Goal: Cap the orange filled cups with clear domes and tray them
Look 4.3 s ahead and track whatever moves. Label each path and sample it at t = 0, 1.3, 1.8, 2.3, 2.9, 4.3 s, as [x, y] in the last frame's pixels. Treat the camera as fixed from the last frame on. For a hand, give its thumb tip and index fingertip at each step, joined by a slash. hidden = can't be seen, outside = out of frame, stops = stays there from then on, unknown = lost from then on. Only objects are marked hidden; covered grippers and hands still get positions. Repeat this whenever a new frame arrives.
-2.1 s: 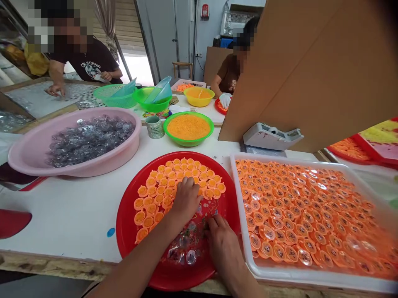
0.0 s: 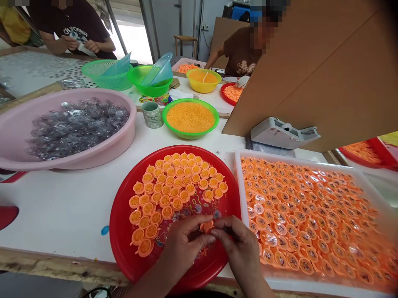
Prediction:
orange filled cup: [207, 225] [394, 219] hidden hidden hidden hidden
right hand: [214, 228]/[214, 230] outside/[375, 214] unknown

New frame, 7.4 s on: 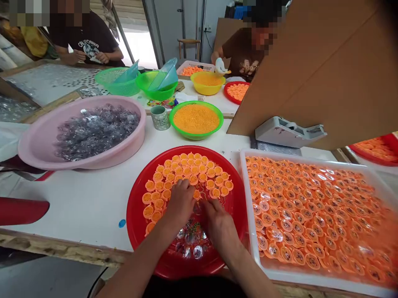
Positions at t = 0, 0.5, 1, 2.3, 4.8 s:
orange filled cup: [197, 195] [199, 197] [197, 206] [223, 216] hidden
left hand: [191, 197]/[195, 197] [196, 198]/[204, 194] [207, 210]/[205, 202] [222, 223]/[229, 204] [187, 194]/[190, 197]
right hand: [212, 219]/[200, 206] [211, 216]/[203, 210] [220, 210]/[220, 210] [233, 222]/[229, 227] [226, 234]/[222, 235]

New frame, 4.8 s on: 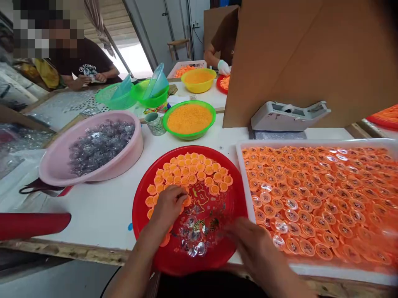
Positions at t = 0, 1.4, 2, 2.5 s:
orange filled cup: [187, 200] [197, 206] [209, 215] [212, 214]
left hand: [185, 194]/[188, 196] [194, 209]/[197, 203] [212, 220]/[216, 213] [209, 221]/[219, 210]
right hand: [223, 230]/[219, 231] [211, 216]/[212, 218] [216, 215]/[208, 217] [218, 219]/[216, 220]

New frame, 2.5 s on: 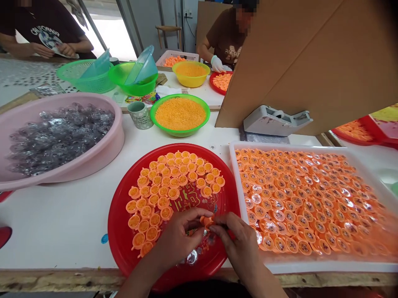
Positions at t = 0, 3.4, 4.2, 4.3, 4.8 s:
orange filled cup: hidden [174, 192] [192, 212] [194, 212] [197, 211]
left hand: [205, 229]/[215, 216] [175, 195]/[175, 197] [194, 216]/[196, 208] [196, 216]/[198, 209] [206, 217]/[205, 202]
right hand: [214, 225]/[211, 227] [258, 243]/[247, 241] [210, 228]/[194, 213] [212, 227]/[196, 210] [213, 219]/[212, 217]

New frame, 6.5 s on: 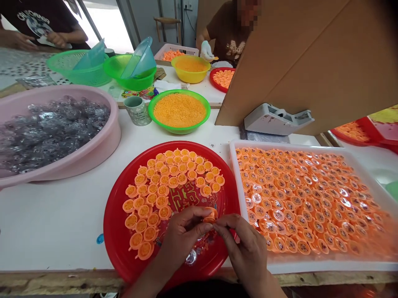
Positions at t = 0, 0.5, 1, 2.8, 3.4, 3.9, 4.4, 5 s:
orange filled cup: [210, 216] [211, 219] [210, 224] outside hidden hidden hidden hidden
clear plastic dome: [211, 214] [212, 215] [211, 220] outside hidden hidden hidden hidden
orange filled cup: hidden hidden hidden hidden [162, 220] hidden hidden [191, 204]
right hand: [221, 225]/[217, 228] [220, 228]/[218, 229] [220, 230]/[217, 230] outside unknown

